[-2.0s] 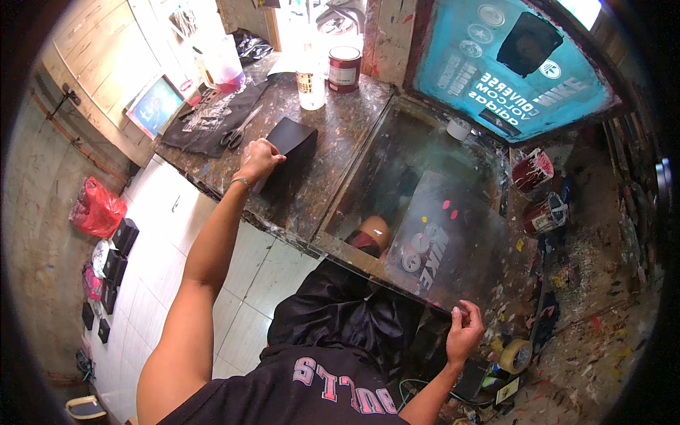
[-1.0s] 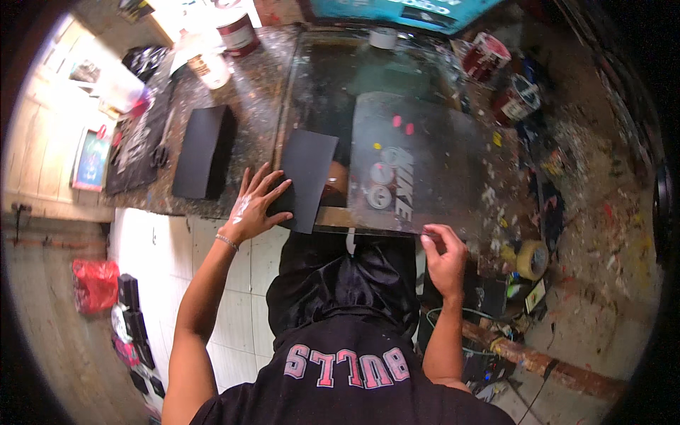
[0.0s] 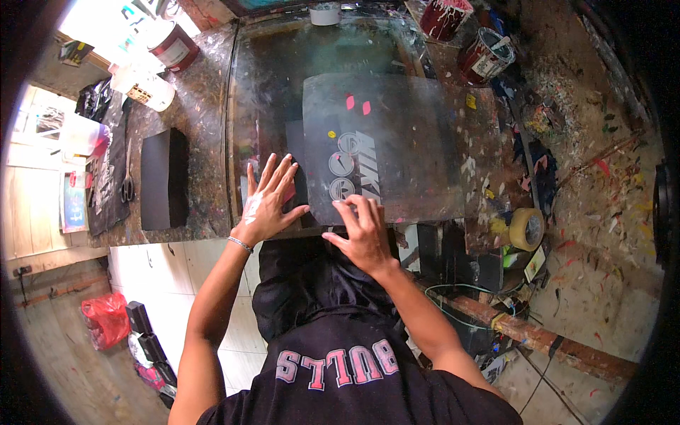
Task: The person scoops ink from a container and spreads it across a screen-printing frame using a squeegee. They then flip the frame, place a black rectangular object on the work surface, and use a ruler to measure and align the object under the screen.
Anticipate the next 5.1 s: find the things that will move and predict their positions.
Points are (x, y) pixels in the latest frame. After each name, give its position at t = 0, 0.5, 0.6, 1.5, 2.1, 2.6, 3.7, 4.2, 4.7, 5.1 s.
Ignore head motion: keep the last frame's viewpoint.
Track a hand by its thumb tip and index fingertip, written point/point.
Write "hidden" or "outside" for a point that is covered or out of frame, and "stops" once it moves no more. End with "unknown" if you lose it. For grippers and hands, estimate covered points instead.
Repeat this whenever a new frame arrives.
black rectangular sheet: (311, 172) (317, 172) (318, 172) (339, 175) (341, 176) (338, 174) (340, 174) stops
metal ruler: (523, 138) (523, 138) (523, 138) (523, 138) (523, 138) hidden (522, 127) (447, 221) (430, 236) (452, 233)
right hand: (328, 234)/(336, 206) (329, 222)/(332, 218) (328, 223)/(332, 217) (381, 233)/(382, 227) (387, 220)/(389, 213) (416, 204)/(418, 197) (531, 149)/(531, 149) (450, 230)/(449, 228) (434, 244)/(433, 243) (451, 240)/(453, 236)

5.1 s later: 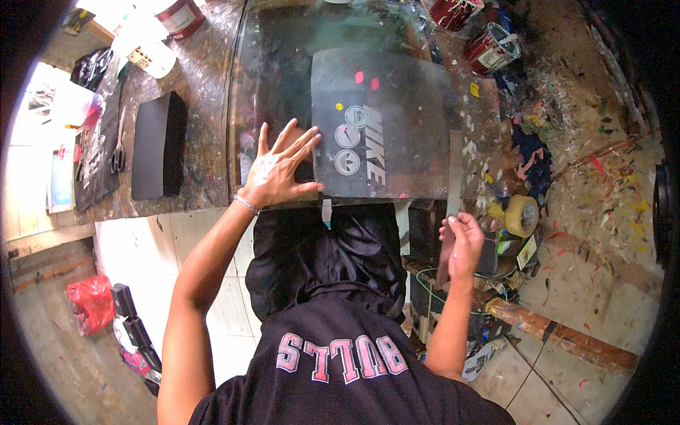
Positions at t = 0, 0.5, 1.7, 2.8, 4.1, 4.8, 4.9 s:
metal ruler: (453, 210) (538, 146) (520, 123) stops
right hand: (450, 218)/(452, 215) (531, 150)/(537, 147) (368, 189)/(380, 176) (357, 223)/(359, 218) (377, 228)/(384, 229) stops

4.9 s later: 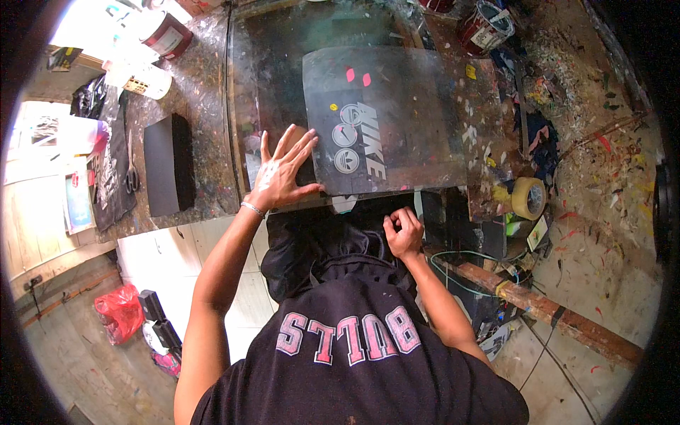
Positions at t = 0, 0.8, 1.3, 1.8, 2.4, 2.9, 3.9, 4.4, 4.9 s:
right hand: (386, 217)/(394, 220) (386, 214)/(394, 216) (387, 213)/(396, 217) (387, 214)/(394, 216) (387, 213)/(394, 216) (387, 213)/(395, 217) (387, 215)/(394, 217) (421, 190)/(426, 191) (520, 108)/(528, 117)

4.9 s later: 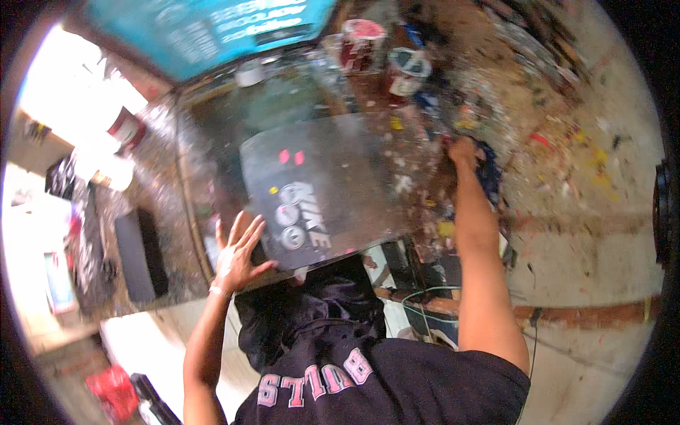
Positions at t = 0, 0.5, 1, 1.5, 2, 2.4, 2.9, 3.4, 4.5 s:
metal ruler: (446, 133) (437, 204) (319, 296) (315, 292) stops
right hand: (453, 142)/(463, 147) (437, 206)/(436, 198) (321, 290)/(321, 296) (316, 285)/(315, 292) stops

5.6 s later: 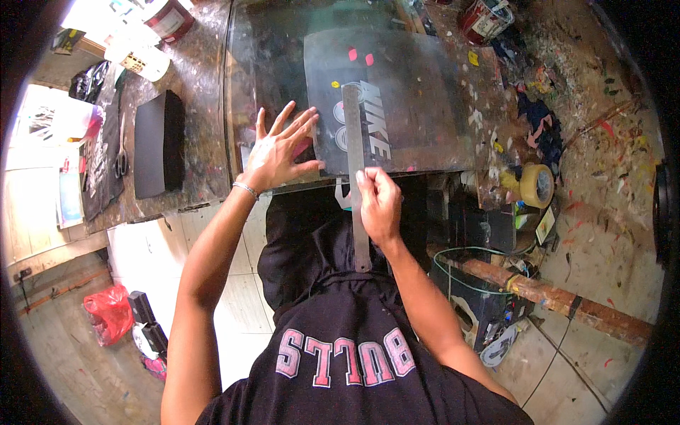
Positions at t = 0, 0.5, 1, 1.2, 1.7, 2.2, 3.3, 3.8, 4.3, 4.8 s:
metal ruler: (357, 178) (346, 150) (345, 152) (346, 152) (346, 152) (346, 152) (421, 177) stops
right hand: (359, 172)/(357, 178) (346, 136)/(351, 124) (345, 139)/(350, 126) (346, 138)/(350, 125) (345, 139)/(348, 127) (345, 139)/(348, 127) (425, 168)/(430, 154) (425, 169)/(430, 156) stops

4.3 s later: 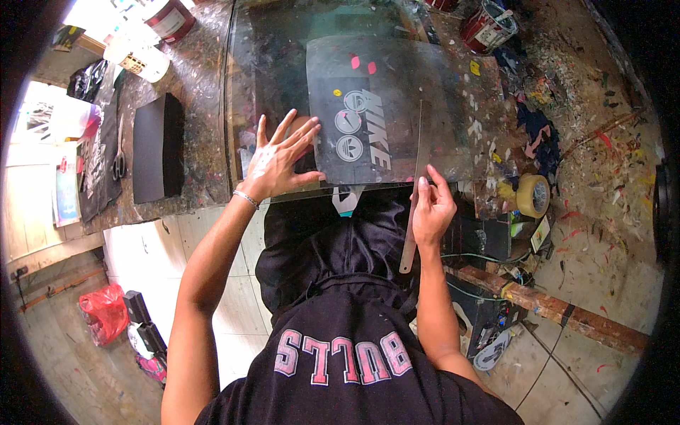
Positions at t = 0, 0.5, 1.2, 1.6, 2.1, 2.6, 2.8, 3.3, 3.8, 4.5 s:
metal ruler: (419, 186) (417, 186) (413, 196) (397, 198) (357, 222) (354, 219) (354, 218) (353, 218) (354, 218) (359, 215)
right hand: (421, 180)/(426, 166) (419, 179)/(424, 166) (417, 187)/(421, 173) (401, 193)/(405, 179) (358, 217)/(362, 201) (357, 212)/(361, 196) (356, 212)/(360, 196) (355, 212)/(360, 196) (356, 212)/(360, 197) (360, 207)/(366, 191)

